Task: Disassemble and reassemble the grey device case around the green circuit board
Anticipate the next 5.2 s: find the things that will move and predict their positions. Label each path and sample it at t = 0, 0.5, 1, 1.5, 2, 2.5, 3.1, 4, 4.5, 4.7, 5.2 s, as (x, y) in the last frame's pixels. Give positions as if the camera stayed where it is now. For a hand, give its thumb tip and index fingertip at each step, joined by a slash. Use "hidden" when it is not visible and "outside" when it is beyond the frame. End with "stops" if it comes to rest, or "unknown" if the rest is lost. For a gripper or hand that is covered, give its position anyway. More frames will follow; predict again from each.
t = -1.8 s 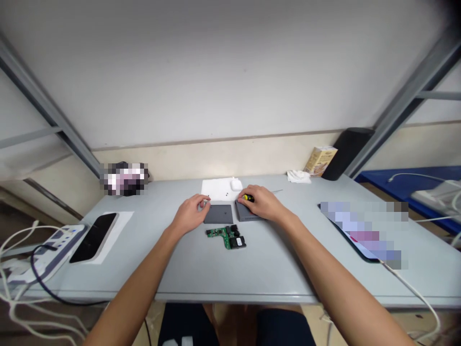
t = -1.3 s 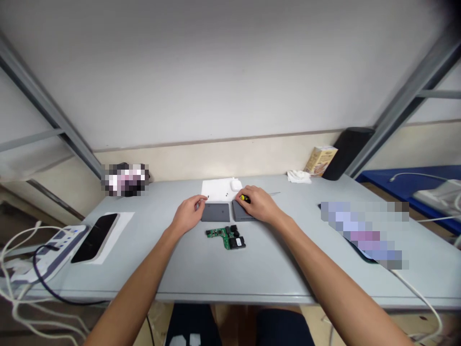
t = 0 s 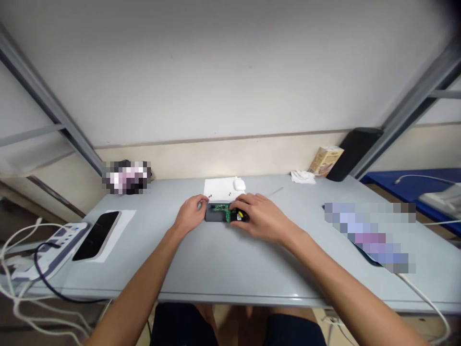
black and yellow screwdriver: (242, 215) (239, 211) (249, 205) (263, 181) (249, 180) (248, 179) (254, 179) (251, 185) (249, 185) (248, 185) (248, 191)
tiny black screw: (229, 193) (229, 193) (229, 193) (229, 193) (229, 193) (229, 193) (228, 193) (223, 203) (222, 203) (221, 205) hidden
left hand: (205, 201)/(209, 202) (207, 204)/(212, 204) (224, 214)/(226, 201) (229, 223)/(230, 206) (229, 223)/(230, 205) (230, 225)/(231, 208) (231, 224)/(231, 207) (222, 205)/(223, 207) (222, 204)/(222, 205) (224, 207)/(224, 203) (230, 223)/(231, 205)
right hand: (232, 224)/(230, 213) (227, 219)/(228, 212) (236, 211)/(235, 204) (254, 179)/(248, 174) (245, 176)/(244, 175) (246, 176)/(244, 178) (263, 165)/(258, 172) (259, 168)/(254, 179) (256, 169)/(252, 178) (255, 170)/(252, 178) (245, 177)/(246, 185)

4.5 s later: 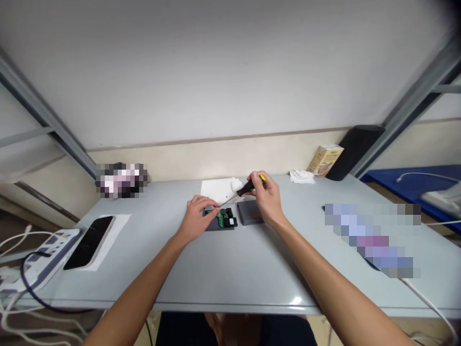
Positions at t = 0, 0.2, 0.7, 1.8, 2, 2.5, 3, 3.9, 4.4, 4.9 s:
black and yellow screwdriver: (246, 188) (245, 189) (245, 195) (232, 193) (227, 191) (231, 190) (233, 192) (239, 193) stops
left hand: (218, 208)/(219, 209) (221, 211)/(221, 206) (227, 226)/(228, 208) (227, 228)/(228, 212) (227, 228)/(226, 214) (227, 228)/(226, 216) (227, 228)/(226, 216) (228, 228)/(226, 220) (227, 228)/(226, 214) (228, 228)/(226, 216)
right hand: (253, 172)/(249, 181) (252, 172)/(249, 181) (241, 180)/(243, 188) (223, 190)/(217, 187) (219, 189)/(213, 186) (223, 183)/(225, 191) (225, 187)/(227, 195) (234, 181)/(239, 186) stops

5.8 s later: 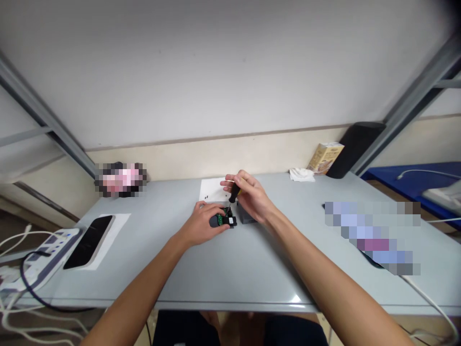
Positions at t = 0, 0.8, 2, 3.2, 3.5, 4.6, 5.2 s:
black and yellow screwdriver: (234, 192) (235, 189) (240, 194) (235, 190) (239, 187) (243, 183) (238, 182)
tiny black screw: hidden hidden (227, 196) (227, 196) (227, 196) (226, 200) (211, 201)
left hand: (228, 227)/(225, 219) (228, 227)/(224, 219) (229, 227)/(225, 219) (230, 226)/(228, 219) (230, 226)/(228, 219) (217, 209)/(223, 213) (213, 205)/(215, 201)
right hand: (234, 176)/(239, 183) (240, 170)/(231, 177) (234, 176)/(241, 183) (238, 171)/(237, 179) (247, 166)/(234, 173) (246, 172)/(246, 175) (247, 166)/(242, 175)

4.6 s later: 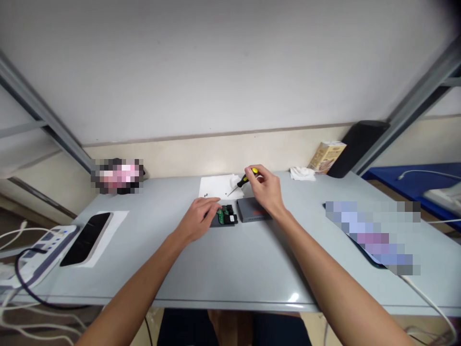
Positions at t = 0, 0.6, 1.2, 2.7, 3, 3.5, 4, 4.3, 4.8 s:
black and yellow screwdriver: (243, 181) (239, 179) (238, 180) (230, 187) (227, 189) (209, 187) (218, 187) (202, 187) (213, 189)
tiny black screw: (226, 197) (211, 199) (210, 197) (210, 208) (210, 208) hidden hidden hidden hidden
left hand: (216, 206)/(222, 210) (212, 202)/(214, 198) (210, 198)/(209, 202) (207, 199)/(210, 209) (207, 201)/(210, 211) stops
right hand: (247, 169)/(246, 173) (248, 163)/(243, 172) (247, 163)/(242, 172) (232, 175)/(232, 181) (228, 178)/(228, 182) (204, 179)/(205, 185) (213, 174)/(215, 179) (194, 183)/(196, 186) (206, 179)/(208, 180)

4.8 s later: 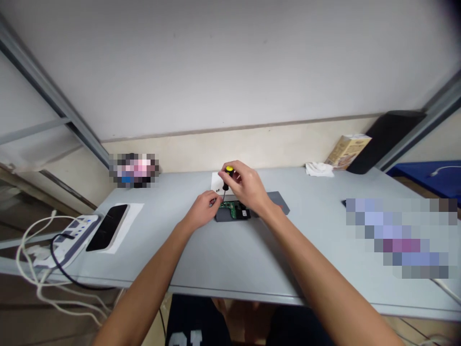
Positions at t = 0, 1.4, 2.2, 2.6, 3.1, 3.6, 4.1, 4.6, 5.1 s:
black and yellow screwdriver: (227, 183) (229, 181) (234, 178) (231, 179) (250, 173) (250, 180) stops
left hand: (221, 198)/(222, 206) (222, 197)/(221, 206) (221, 197)/(221, 206) (221, 198)/(221, 206) (226, 199)/(228, 199) (238, 217)/(240, 201) (235, 209)/(237, 204) (236, 203)/(235, 207) (243, 220)/(240, 198)
right hand: (221, 173)/(222, 174) (232, 162)/(226, 169) (237, 160)/(226, 168) (235, 161)/(225, 169) (263, 145)/(253, 157) (246, 157)/(247, 172) (258, 149)/(255, 166) (265, 146)/(260, 164) (252, 154)/(251, 169)

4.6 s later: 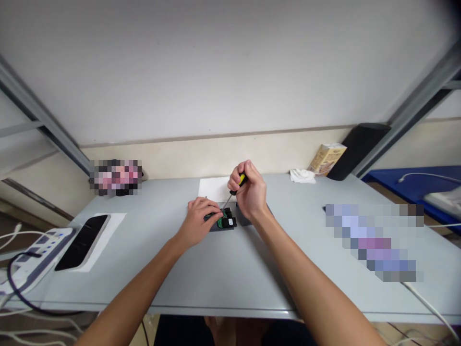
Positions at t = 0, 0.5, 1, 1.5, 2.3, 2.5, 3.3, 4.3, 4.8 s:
black and yellow screwdriver: (237, 186) (234, 189) (232, 190) (232, 186) (245, 194) (237, 191) (241, 192) (239, 190) (237, 190)
left hand: (222, 212)/(222, 216) (229, 230)/(227, 207) (228, 228)/(228, 211) (228, 228)/(227, 214) (229, 230)/(227, 220) stops
right hand: (247, 157)/(243, 174) (234, 164)/(235, 179) (228, 169)/(230, 182) (236, 169)/(226, 182) (245, 175)/(244, 185) (243, 172)/(233, 183) (232, 183)/(238, 186) (243, 171)/(234, 179) (242, 174)/(238, 179)

